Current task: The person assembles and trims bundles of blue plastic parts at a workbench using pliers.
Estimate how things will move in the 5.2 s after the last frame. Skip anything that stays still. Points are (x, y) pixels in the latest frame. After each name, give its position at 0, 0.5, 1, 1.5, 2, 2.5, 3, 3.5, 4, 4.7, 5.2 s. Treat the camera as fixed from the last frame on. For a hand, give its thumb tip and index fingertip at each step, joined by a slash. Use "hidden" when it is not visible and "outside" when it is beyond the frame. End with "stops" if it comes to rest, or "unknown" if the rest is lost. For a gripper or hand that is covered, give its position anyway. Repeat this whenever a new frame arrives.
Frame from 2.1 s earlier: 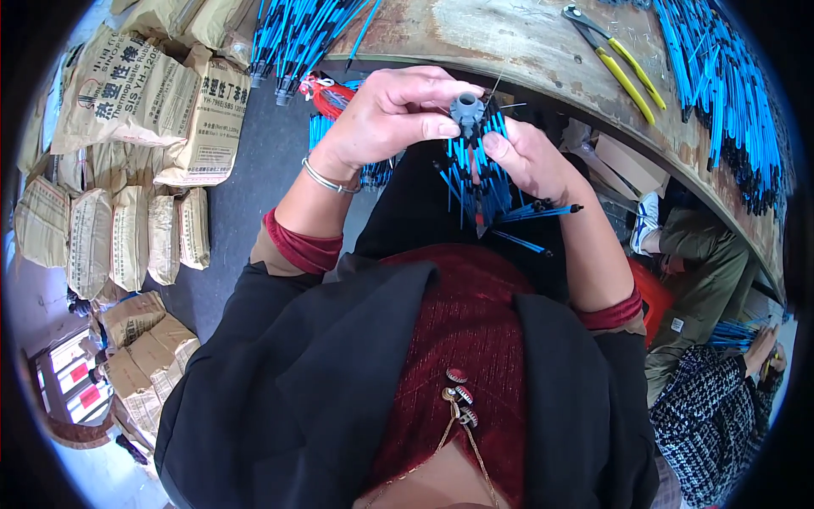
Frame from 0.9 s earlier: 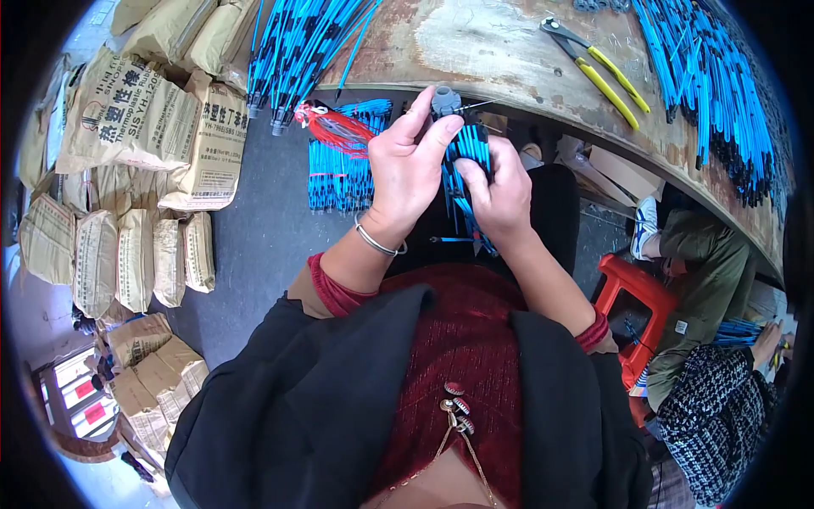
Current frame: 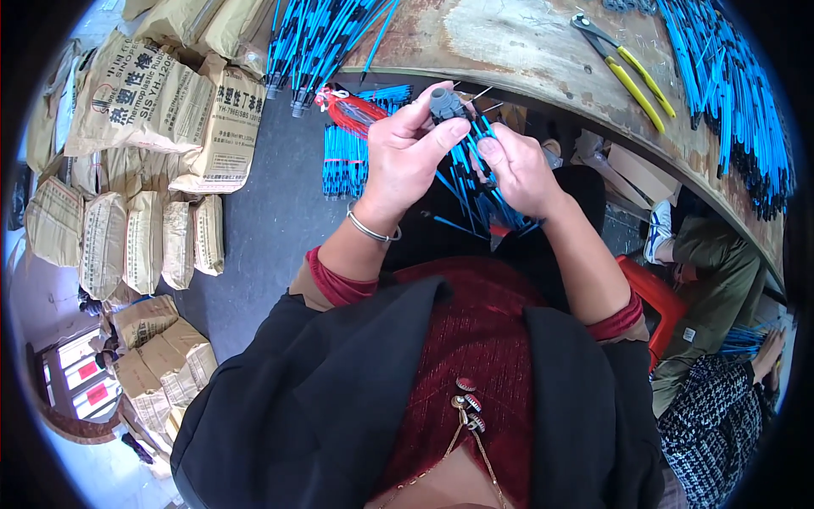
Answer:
bundle of blue umbrella ribs with gray runner: (471, 163) (466, 167) (467, 184) (464, 178) (475, 183) (491, 183) (490, 197) (502, 210) (505, 223) (523, 232) (518, 236)
yellow-handled pliers: (616, 61) (616, 61) (616, 61) (616, 61) (616, 61) (616, 61) (687, 113) (609, 179) (623, 227) (605, 280) (605, 279)
left hand: (466, 123)/(450, 83) (467, 117)/(454, 85) (466, 156)/(464, 116) (473, 127)/(474, 117) (489, 140)/(482, 130) (510, 142)/(499, 135) (528, 172)/(523, 138) (557, 199)/(545, 149) (565, 218)/(565, 162) (568, 254)/(588, 211) (572, 250)/(582, 212)
right hand: (475, 147)/(481, 146) (458, 137)/(467, 137) (477, 156)/(473, 142) (476, 167)/(475, 149) (498, 168)/(494, 152) (599, 121)/(608, 100) (663, 106)/(662, 72) (621, 184)/(600, 156) (639, 249)/(618, 191) (628, 346)/(579, 316) (623, 350)/(570, 312)

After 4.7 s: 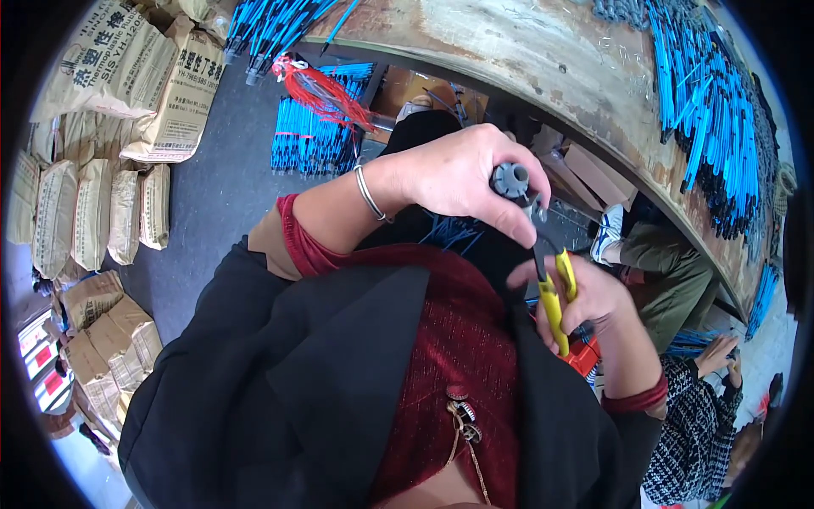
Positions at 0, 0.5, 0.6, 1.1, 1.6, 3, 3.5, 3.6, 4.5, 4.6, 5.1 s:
bundle of blue umbrella ribs with gray runner: (468, 221) (462, 225) (459, 215) (460, 219) (462, 212) (422, 190) (430, 179) (425, 169) (432, 185) (437, 187) (451, 216)
yellow-handled pliers: (552, 274) (551, 272) (555, 246) (557, 237) (565, 225) (481, 121) (511, 111) (534, 123) (514, 178) (528, 190) (535, 237)
left hand: (514, 246)/(538, 204) (519, 242)/(532, 205) (519, 225)/(526, 190) (517, 222)/(520, 194) (527, 201)/(521, 173) (440, 181)/(458, 144) (452, 156)/(451, 128) (443, 144)/(439, 123) (471, 176)/(476, 137) (480, 176)/(484, 134) (482, 236)/(504, 195)
right hand: (575, 339)/(524, 308) (570, 343)/(514, 303) (575, 304)/(543, 235) (558, 254)/(552, 224) (567, 249)/(562, 240) (442, 147)/(484, 99) (459, 140)/(483, 100) (489, 153)/(512, 117) (525, 194)/(504, 154) (540, 210)/(528, 163) (523, 284)/(529, 216)

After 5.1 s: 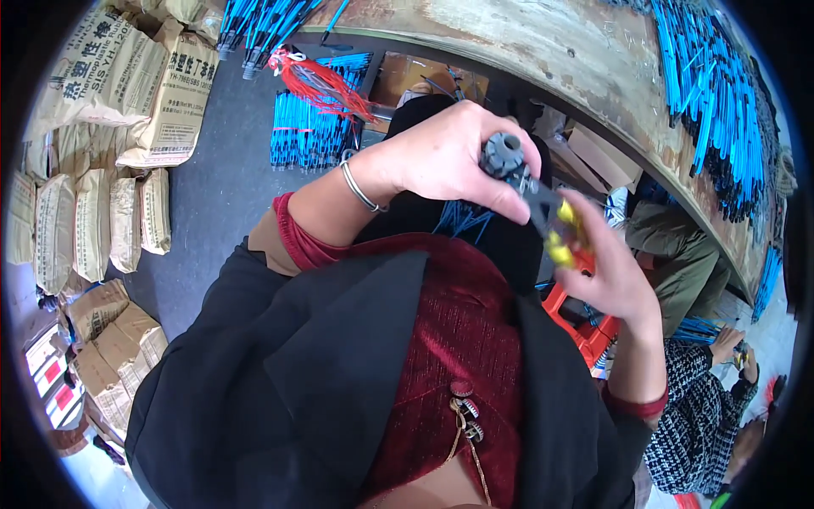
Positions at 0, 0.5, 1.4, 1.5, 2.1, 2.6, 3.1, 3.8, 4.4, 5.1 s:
bundle of blue umbrella ribs with gray runner: (473, 206) (469, 206) (476, 212) (478, 209) (473, 187) (395, 116) (556, 203) (483, 181) (480, 171) (492, 184)
yellow-handled pliers: (558, 229) (552, 233) (565, 229) (554, 230) (543, 215) (605, 72) stops
left hand: (506, 228)/(528, 185) (506, 223)/(523, 179) (512, 215)/(522, 181) (514, 208)/(523, 177) (518, 178)/(517, 152) (320, 15)/(347, 3) (418, 91)/(457, 98) (477, 202)/(481, 167) (480, 176)/(483, 150) (498, 187)/(504, 171)
right hand: (544, 276)/(551, 207) (550, 299)/(544, 226) (580, 268)/(575, 206) (561, 254)/(559, 208) (548, 264)/(552, 228) (575, 151)/(591, 113) (606, 248)/(637, 190) (482, 243)/(495, 151) (471, 227)/(489, 157) (479, 203)/(493, 191)

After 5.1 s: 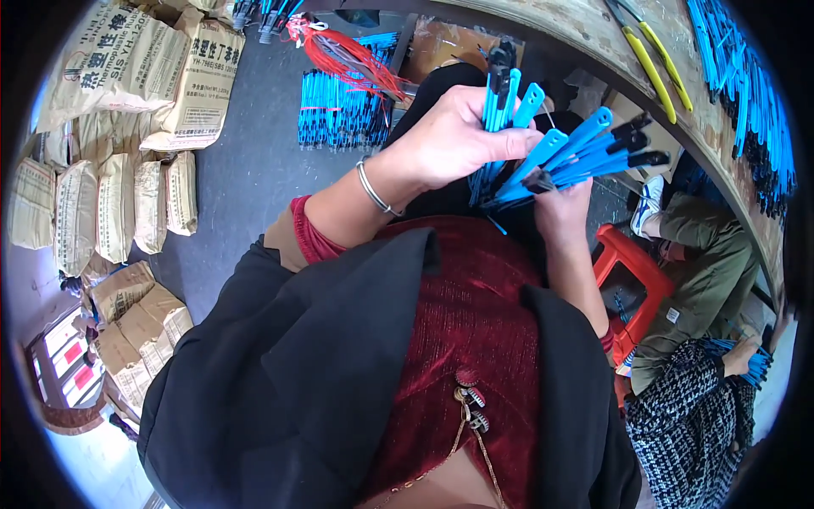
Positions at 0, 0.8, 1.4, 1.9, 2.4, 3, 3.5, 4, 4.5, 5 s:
bundle of blue umbrella ribs with gray runner: (532, 150) (527, 138) (528, 127) (494, 154) (505, 161) (515, 153) (523, 146) (522, 141) (498, 138) (504, 142)
gray notched plastic hub piece: hidden hidden outside (504, 124) (507, 139) (520, 130) (539, 131) (529, 127) (497, 132) (500, 140)
right hand: (516, 173)/(532, 161) (519, 158)/(542, 145) (521, 146)/(524, 115) (485, 186)/(491, 153) (494, 178)/(501, 157) (502, 170)/(511, 149) (504, 163)/(521, 146) (504, 153)/(521, 134) (483, 168)/(504, 135) (485, 165)/(509, 142)

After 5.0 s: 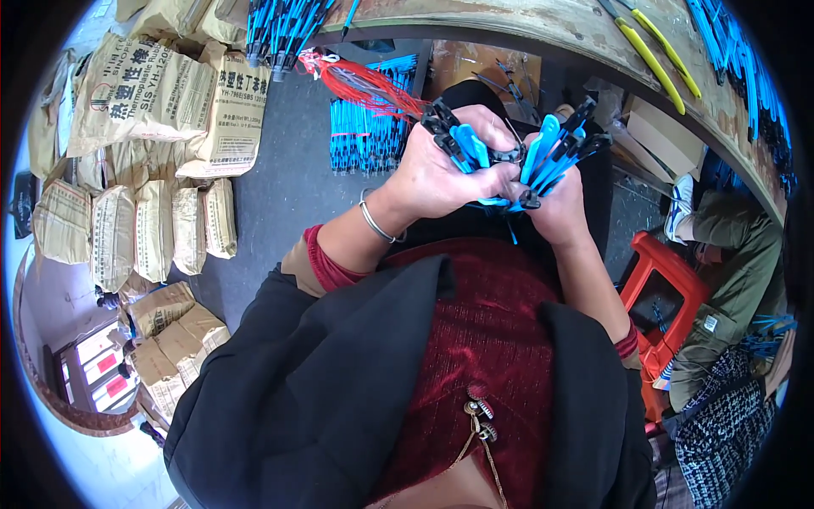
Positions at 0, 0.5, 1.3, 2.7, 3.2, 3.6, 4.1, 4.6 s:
bundle of blue umbrella ribs with gray runner: (511, 158) (521, 162) (546, 219) (545, 219) (521, 219) (520, 170) (519, 154) (525, 154)
gray notched plastic hub piece: (507, 157) (524, 151) (553, 196) (546, 199) (520, 210) (520, 160) (516, 146) (526, 145)
left hand: (508, 176)/(507, 150) (521, 171)/(523, 142) (536, 203)/(550, 182) (523, 201)/(559, 165) (518, 192)/(577, 141) (508, 189)/(507, 136) (522, 170)/(513, 133) (531, 175)/(529, 141)
right hand: (498, 182)/(520, 157) (501, 190)/(523, 152) (542, 216)/(553, 203) (541, 224)/(527, 171) (521, 237)/(510, 186) (515, 185)/(530, 154) (537, 178)/(551, 157) (537, 171)/(538, 149)

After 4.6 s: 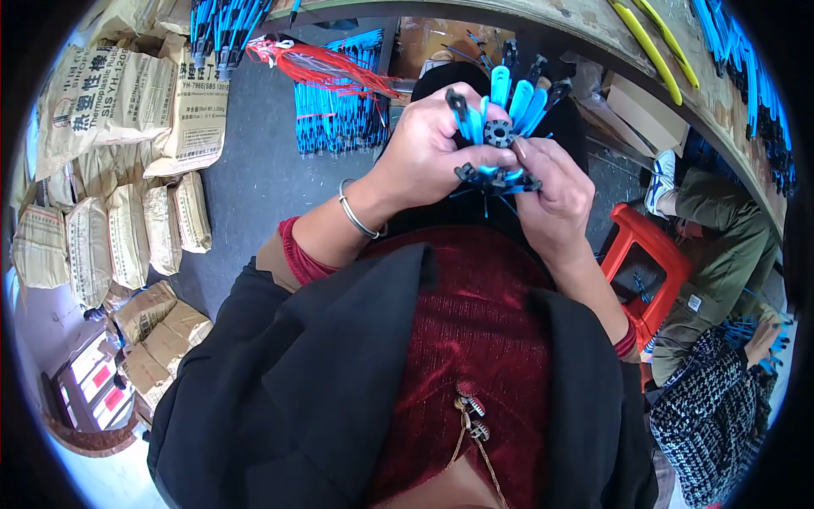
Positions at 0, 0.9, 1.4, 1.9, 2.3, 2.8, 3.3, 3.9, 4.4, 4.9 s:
bundle of blue umbrella ribs with gray runner: (499, 143) (513, 141) (511, 142) (518, 142) (494, 161) (444, 163) (491, 154) (511, 164) (521, 196) (511, 180)
yellow-handled pliers: (640, 25) (640, 25) (640, 25) (640, 25) (640, 25) (607, 4) (600, 182) (590, 203) (575, 269) (572, 262)
gray notched plastic hub piece: (500, 132) (510, 134) hidden hidden hidden hidden (501, 157) (543, 150) (531, 204) (525, 185)
left hand: (506, 167)/(504, 129) (524, 163)/(526, 90) (518, 163)/(511, 93) (523, 167)/(518, 105) (511, 181)/(524, 125) (484, 175)/(497, 108) (525, 196)/(530, 147) (537, 186)/(533, 129) (531, 246)/(547, 198) (523, 228)/(540, 187)
right hand: (513, 161)/(514, 137) (530, 159)/(532, 123) (519, 135)/(527, 129) (544, 146)/(549, 135) (516, 162)/(526, 174) (595, 28)/(607, 13) (593, 186)/(639, 141) (601, 214)/(600, 192) (574, 346)/(542, 273) (577, 336)/(536, 286)

